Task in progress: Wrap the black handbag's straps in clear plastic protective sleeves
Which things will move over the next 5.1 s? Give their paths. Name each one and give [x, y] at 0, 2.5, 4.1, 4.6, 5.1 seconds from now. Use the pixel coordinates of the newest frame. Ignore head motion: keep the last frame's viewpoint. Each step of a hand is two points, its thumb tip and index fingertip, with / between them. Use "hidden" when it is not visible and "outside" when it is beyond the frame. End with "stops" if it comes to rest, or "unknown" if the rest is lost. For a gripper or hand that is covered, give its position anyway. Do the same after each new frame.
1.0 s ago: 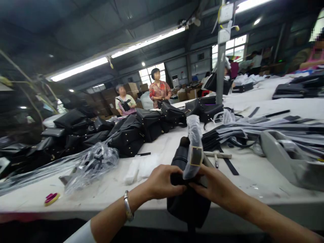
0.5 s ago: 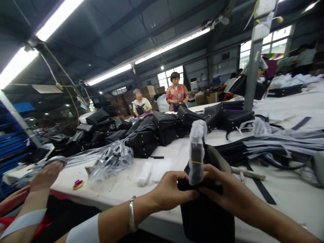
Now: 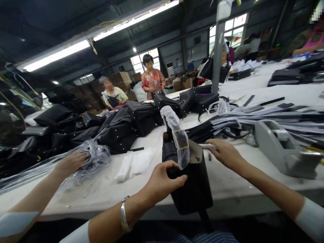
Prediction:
white-handled metal-tipped tool: [207, 146] [211, 201] [217, 201] [212, 201] [203, 151]
right hand: [208, 147]/[205, 144] [190, 195]/[187, 197] [193, 192]/[190, 202] [189, 193]/[187, 201] [205, 152]/[202, 145]

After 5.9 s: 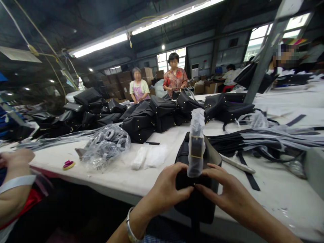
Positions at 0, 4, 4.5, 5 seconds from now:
clear plastic sleeve: hidden [157, 240] [171, 242] outside
left hand: [192, 189]/[195, 173] [159, 228]/[160, 232] [171, 240]/[171, 242] outside
right hand: [199, 184]/[193, 177] [189, 237]/[187, 235] [183, 227]/[179, 219] [187, 221]/[186, 216]

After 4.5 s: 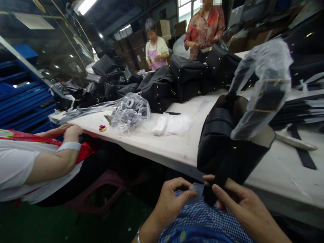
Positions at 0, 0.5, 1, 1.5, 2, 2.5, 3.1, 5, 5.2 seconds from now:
black handbag with plastic-wrapped handle: [232, 143] [232, 143] [231, 142] [232, 142] [234, 140] [234, 135] [230, 137] hidden hidden
clear plastic sleeve: [195, 192] [198, 206] [199, 207] [205, 199] [221, 185] [225, 179] [222, 178] hidden hidden
left hand: [196, 191]/[195, 193] [199, 207]/[201, 206] [201, 208]/[202, 207] [208, 191]/[212, 196] [225, 164]/[229, 166] [221, 156]/[228, 158] [224, 168]/[222, 165] unknown
right hand: [211, 185]/[205, 178] [217, 182]/[213, 177] [215, 182]/[212, 179] [221, 181]/[223, 190] [233, 178]/[227, 175] [228, 164]/[224, 166] [225, 160]/[225, 168] outside outside

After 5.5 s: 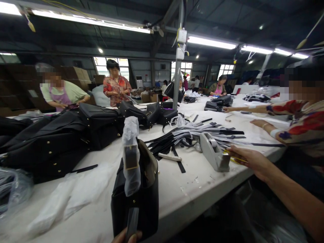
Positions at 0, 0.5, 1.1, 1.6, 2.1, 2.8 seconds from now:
black handbag with plastic-wrapped handle: hidden hidden [130, 185] [130, 186] [126, 192] [120, 198]
clear plastic sleeve: hidden hidden [131, 232] [132, 239] outside outside
piece of clear tape: [227, 149] [211, 183] [133, 219] hidden hidden hidden
right hand: [231, 147]/[227, 149] [211, 180]/[211, 182] [128, 224]/[138, 241] [135, 235]/outside outside outside

